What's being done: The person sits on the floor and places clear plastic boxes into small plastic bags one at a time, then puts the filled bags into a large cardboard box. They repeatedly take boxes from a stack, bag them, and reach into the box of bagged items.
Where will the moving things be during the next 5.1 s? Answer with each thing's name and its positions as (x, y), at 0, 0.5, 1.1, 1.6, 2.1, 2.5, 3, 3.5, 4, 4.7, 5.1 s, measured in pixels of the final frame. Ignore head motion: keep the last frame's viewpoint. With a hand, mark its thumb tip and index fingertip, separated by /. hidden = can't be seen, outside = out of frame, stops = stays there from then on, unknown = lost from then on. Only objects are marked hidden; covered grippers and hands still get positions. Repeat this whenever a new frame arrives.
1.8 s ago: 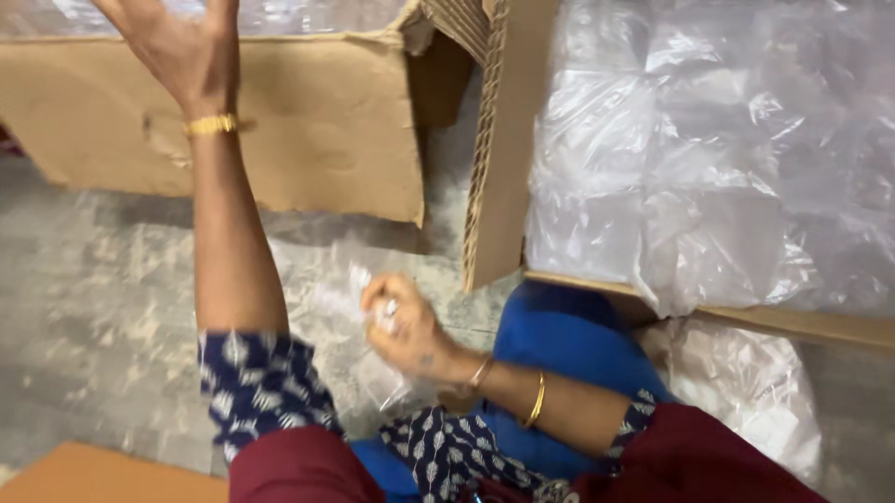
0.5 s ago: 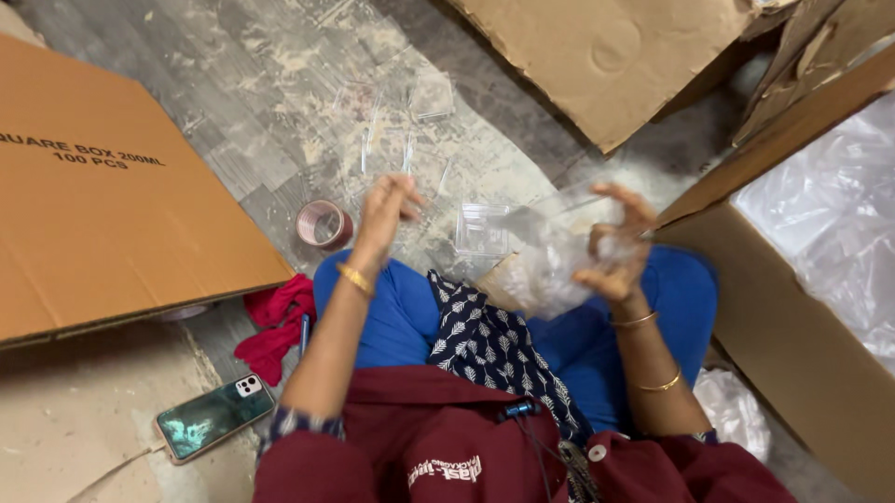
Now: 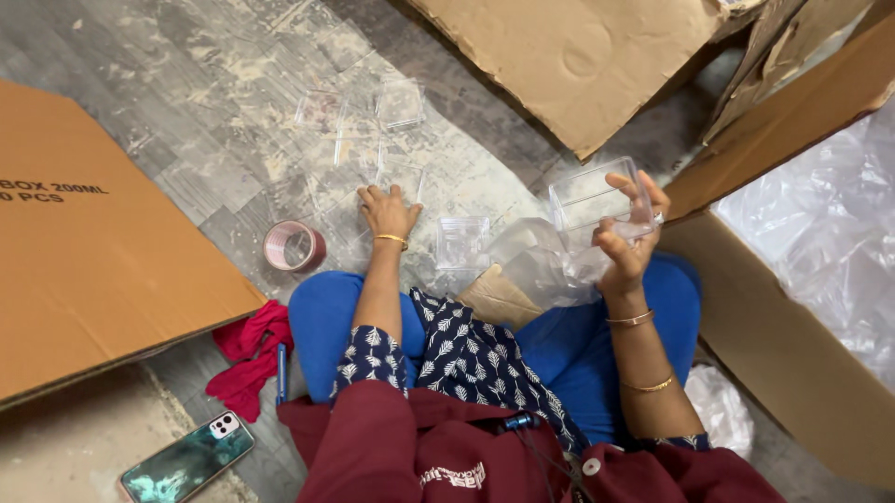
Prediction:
clear square plastic box: (598, 200) (507, 289) (485, 371) (499, 400) (496, 413) (515, 400) (554, 346) (500, 314) (458, 210) (457, 235) (457, 235)
clear plastic lid: (401, 187) (437, 290) (448, 368) (451, 401) (467, 406) (485, 397) (529, 340) (472, 331) hidden hidden hidden
bunch of clear plastic bags: (548, 260) (513, 332) (513, 404) (517, 440) (517, 464) (532, 448) (548, 407) (532, 390) (549, 373) (552, 340) (548, 336)
left hand: (422, 207)/(395, 187) (435, 313)/(438, 258) (470, 407)/(448, 308) (480, 438)/(446, 341) (482, 448)/(459, 342) (506, 439)/(498, 355) (540, 413)/(524, 354) (513, 363)/(478, 291) (459, 223)/(456, 189) (523, 308)/(512, 272) (515, 322)/(508, 314)
right hand: (603, 235)/(642, 176) (496, 335)/(508, 256) (481, 410)/(485, 320) (487, 429)/(497, 341) (495, 444)/(495, 366) (514, 431)/(504, 343) (585, 350)/(536, 267) (532, 325)/(514, 277) (561, 302)/(553, 302) (587, 277)/(575, 282) (591, 290)/(581, 287)

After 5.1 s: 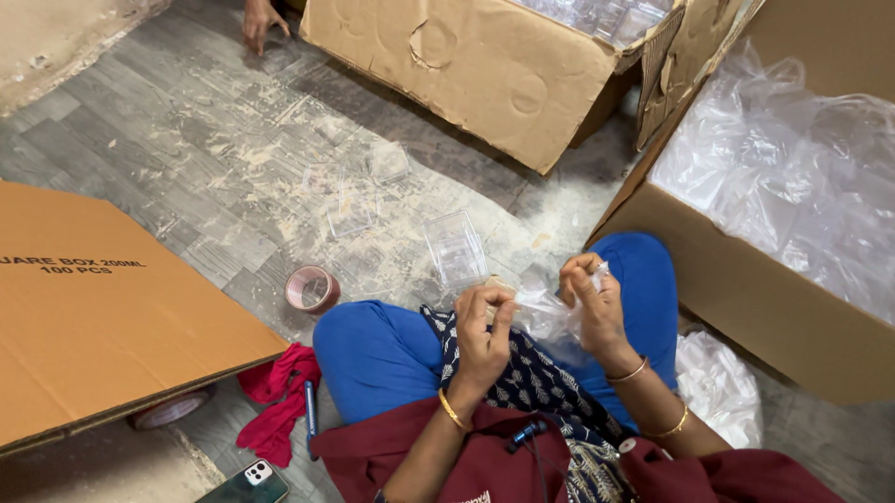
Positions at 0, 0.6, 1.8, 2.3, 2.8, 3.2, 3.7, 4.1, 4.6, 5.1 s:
clear square plastic box: (454, 247) (454, 247) (454, 247) (454, 247) (454, 247) (454, 247) (454, 247) (465, 270) (470, 275) (494, 318)
small clear plastic bag: hidden hidden hidden hidden (505, 340) (478, 303) (469, 275) (476, 286) (481, 289) (498, 326)
bunch of clear plastic bags: (548, 316) (537, 311) (526, 326) (532, 334) (540, 338) (551, 343) (513, 330) (521, 330) (517, 329) (533, 339)
left hand: (517, 304)/(510, 300) (492, 307)/(488, 311) (506, 310)/(502, 314) (523, 333)/(512, 331) (473, 322)/(469, 320) (442, 290)/(434, 278) (431, 260)/(428, 259) (434, 265)/(434, 270) (438, 265)/(443, 252) (478, 287)/(486, 295)
right hand: (576, 271)/(568, 273) (552, 289)/(552, 269) (533, 309)/(541, 302) (538, 302)/(535, 312) (556, 292)/(548, 311) (515, 290)/(530, 293) (490, 251)/(488, 249) (498, 249)/(499, 260) (496, 249)/(488, 255) (495, 252)/(493, 264)

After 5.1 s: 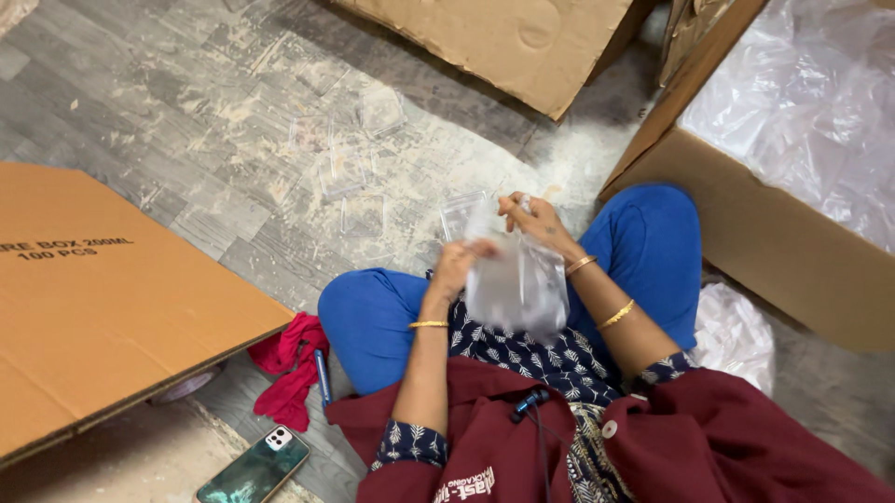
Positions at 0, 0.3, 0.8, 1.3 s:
clear square plastic box: (503, 279) (493, 267) (827, 133) hidden
small clear plastic bag: (506, 282) (489, 264) (818, 138) hidden
bunch of clear plastic bags: (543, 293) (544, 308) (786, 211) (728, 210)
left hand: (485, 243)/(493, 251) (454, 230)/(464, 234) (402, 229)/(404, 225) (410, 229)/(412, 224)
right hand: (501, 205)/(499, 217) (495, 251)/(496, 231) (870, 123)/outside (807, 124)/(800, 115)

